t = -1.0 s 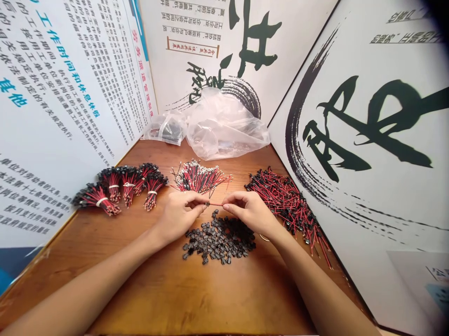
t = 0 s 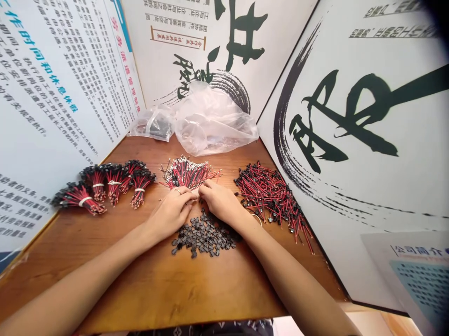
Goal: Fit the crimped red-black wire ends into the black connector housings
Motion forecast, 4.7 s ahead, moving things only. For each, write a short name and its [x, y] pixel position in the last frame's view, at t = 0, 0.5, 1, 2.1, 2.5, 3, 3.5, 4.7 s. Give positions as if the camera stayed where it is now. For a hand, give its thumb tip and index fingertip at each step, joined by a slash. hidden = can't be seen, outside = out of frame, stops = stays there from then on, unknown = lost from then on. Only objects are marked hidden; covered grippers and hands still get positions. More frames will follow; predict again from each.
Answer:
black crimped wire: hidden hidden [206, 184] [208, 193] [208, 192] [208, 194] [207, 196] [204, 205]
left hand: [192, 203]/[199, 202] [195, 204]/[201, 203] [199, 203]/[206, 206] [200, 203]/[199, 198] [200, 201]/[198, 197] [199, 200]/[197, 196] [199, 200]/[196, 196] [202, 211]/[197, 209]
right hand: [205, 195]/[202, 197] [215, 193]/[211, 194] [217, 190]/[212, 184] [215, 188]/[219, 188] [216, 189]/[219, 189] [217, 194]/[220, 195] [216, 195]/[220, 196] [201, 207]/[204, 209]

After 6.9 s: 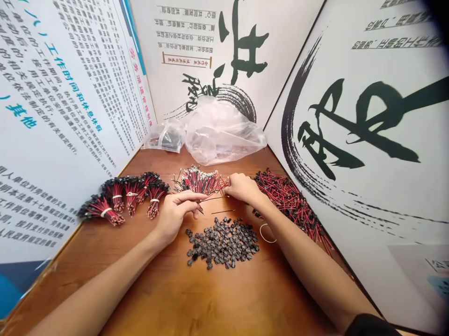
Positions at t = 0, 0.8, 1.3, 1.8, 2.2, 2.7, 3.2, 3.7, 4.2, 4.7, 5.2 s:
black connector housing: [200, 202] [202, 199] [204, 200] [203, 203] [203, 204] [204, 205] [204, 207] [205, 209] [203, 202] hidden hidden
red crimped wire: [222, 191] [228, 182] [217, 190] [215, 192] [209, 198] [211, 199] [208, 203] [210, 202] [212, 200] hidden hidden
left hand: [199, 204]/[206, 198] [203, 199]/[200, 195] [206, 203]/[203, 198] [206, 206]/[204, 200] [206, 205]/[205, 201] [207, 207]/[207, 203] [207, 210]/[207, 205] [207, 211]/[207, 208] [206, 206]/[206, 201] [191, 201]/[198, 204] [204, 221]/[208, 226]
right hand: [228, 190]/[230, 188] [240, 184]/[234, 186] [231, 198]/[221, 200] [231, 196]/[220, 203] [227, 197]/[216, 206] [223, 194]/[218, 202] [210, 198]/[214, 207] [207, 203]/[209, 211] [223, 198]/[223, 205] [246, 198]/[237, 198] [229, 207]/[227, 207]

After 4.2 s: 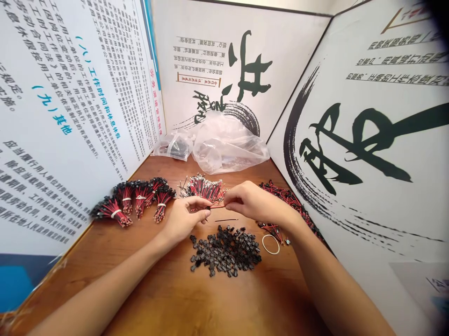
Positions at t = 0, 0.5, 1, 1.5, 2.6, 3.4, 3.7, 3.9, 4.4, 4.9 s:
black crimped wire: [226, 220] [226, 220] [220, 214] [228, 216] [232, 218] [234, 222] [234, 223] [234, 224] [235, 224] [232, 228]
black connector housing: hidden hidden hidden hidden [216, 219] [221, 224] [221, 225] [222, 226] [222, 226] [222, 229]
left hand: [212, 212]/[212, 207] [197, 206]/[203, 209] [208, 227]/[212, 232] [210, 231]/[210, 234] [216, 219]/[221, 219] [224, 224]/[220, 219] [225, 227]/[219, 221] [225, 229]/[217, 223] [227, 229]/[215, 225] [226, 231]/[215, 229]
right hand: [228, 205]/[228, 211] [250, 206]/[241, 207] [233, 215]/[230, 215] [226, 219]/[228, 218] [230, 218]/[231, 217] [230, 227]/[232, 229] [231, 228]/[232, 230] [231, 229]/[231, 230] [232, 229]/[232, 232] [227, 234]/[227, 236]

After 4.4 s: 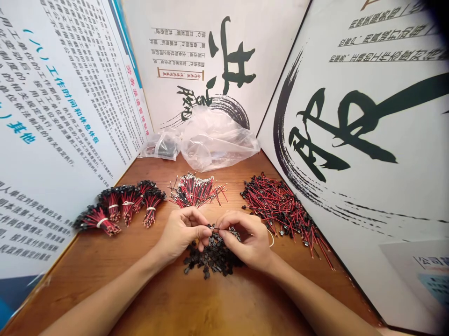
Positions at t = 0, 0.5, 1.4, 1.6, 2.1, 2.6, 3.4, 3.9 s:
black crimped wire: [216, 228] [215, 232] [218, 223] [216, 221] [216, 224] [218, 223] [220, 229] [226, 241]
black connector housing: [211, 227] [212, 230] [205, 219] [203, 218] [204, 218] [206, 218] [208, 222] [211, 228]
red crimped wire: hidden hidden [214, 195] [218, 197] [215, 220] [218, 220] [216, 225] [215, 228]
left hand: [216, 230]/[205, 226] [216, 232]/[205, 230] [209, 220]/[199, 220] [207, 219]/[202, 217] [207, 219]/[210, 215] [208, 220]/[209, 217] [211, 223]/[210, 221] [211, 229]/[214, 229]
right hand: [221, 229]/[221, 233] [217, 235]/[215, 237] [220, 196]/[221, 199] [221, 200]/[223, 204] [222, 224]/[223, 224] [227, 224]/[227, 223] [224, 230]/[223, 231] [216, 231]/[216, 231]

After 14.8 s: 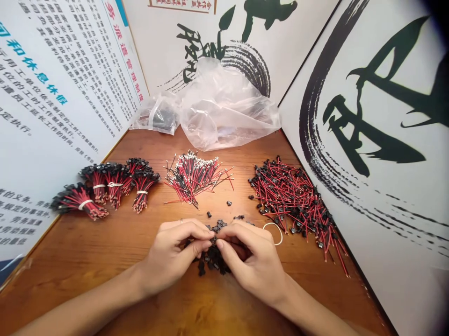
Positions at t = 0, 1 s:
black connector housing: [213, 240] [201, 226]
black crimped wire: [216, 240] [215, 229]
left hand: [210, 242]/[214, 245] [199, 229]/[200, 230]
right hand: [222, 241]/[218, 247] [216, 201]/[213, 206]

